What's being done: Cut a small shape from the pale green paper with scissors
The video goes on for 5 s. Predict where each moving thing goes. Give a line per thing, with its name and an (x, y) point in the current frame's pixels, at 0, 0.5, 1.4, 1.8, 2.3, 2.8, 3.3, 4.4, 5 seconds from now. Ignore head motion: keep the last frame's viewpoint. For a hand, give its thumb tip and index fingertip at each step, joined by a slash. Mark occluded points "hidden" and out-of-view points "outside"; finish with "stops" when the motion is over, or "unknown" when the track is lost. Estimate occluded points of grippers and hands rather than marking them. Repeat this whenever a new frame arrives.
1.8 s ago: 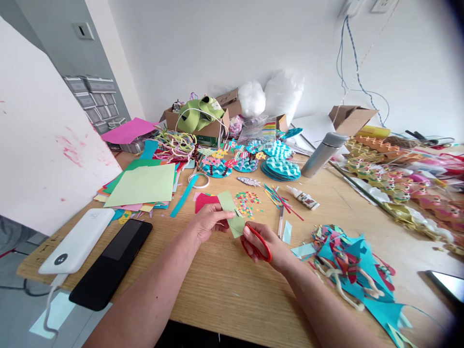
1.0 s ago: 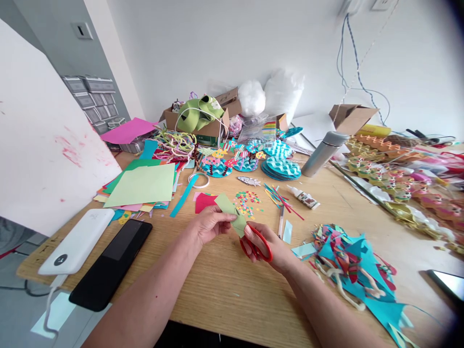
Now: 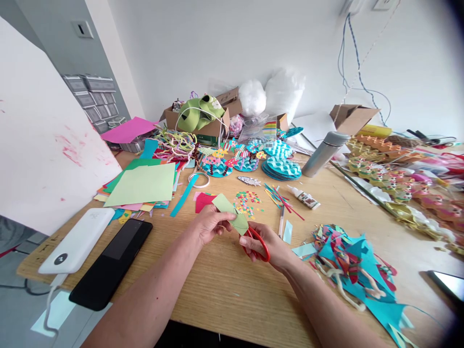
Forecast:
right hand: (237, 241)/(247, 242) (240, 233)/(247, 242) (238, 238)/(248, 241) (237, 237)/(247, 241) (237, 238)/(246, 241) (238, 237)/(246, 242) (240, 234)/(248, 243) (243, 228)/(247, 242) (242, 229)/(247, 242)

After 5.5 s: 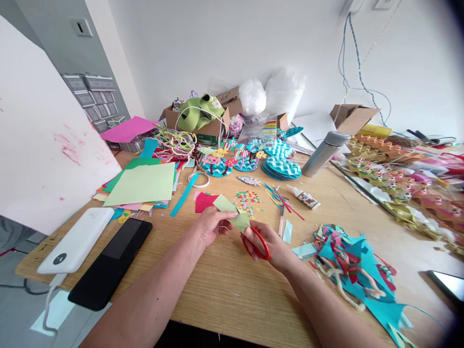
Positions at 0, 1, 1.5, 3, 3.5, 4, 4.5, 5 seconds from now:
right hand: (243, 228)/(247, 242) (233, 247)/(244, 239) stops

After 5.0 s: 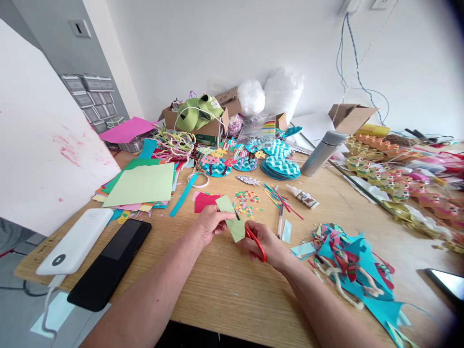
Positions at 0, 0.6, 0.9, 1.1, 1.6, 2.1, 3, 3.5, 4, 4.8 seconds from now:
pale green paper strip: (231, 218) (231, 218) (231, 218) (231, 218) (230, 210) (234, 205) (236, 209) (238, 207) (235, 208) (235, 209)
left hand: (237, 216)/(233, 217) (237, 216)/(234, 217) (238, 216)/(234, 217) (239, 218)/(236, 219) (236, 215)/(232, 213) (233, 212)/(231, 212) (231, 215)/(228, 217) (231, 209)/(229, 208) (234, 214)/(231, 211) (234, 214)/(228, 210)
right hand: (235, 244)/(245, 241) (236, 243)/(245, 240) (237, 243)/(246, 241) (236, 242)/(246, 240) (233, 239)/(247, 239) (233, 241)/(245, 240) (234, 239)/(247, 242) (235, 234)/(249, 240) stops

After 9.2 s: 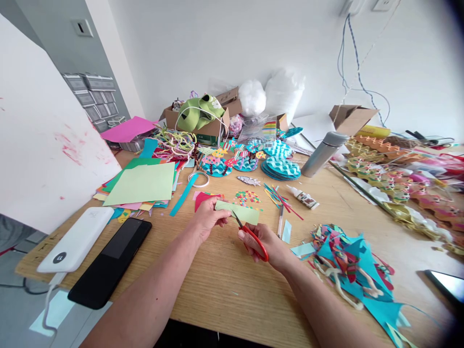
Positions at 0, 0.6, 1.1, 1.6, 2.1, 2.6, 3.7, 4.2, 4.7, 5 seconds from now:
left hand: (233, 214)/(228, 206) (233, 213)/(228, 206) (233, 210)/(228, 204) (232, 211)/(229, 203) (236, 213)/(233, 214) stops

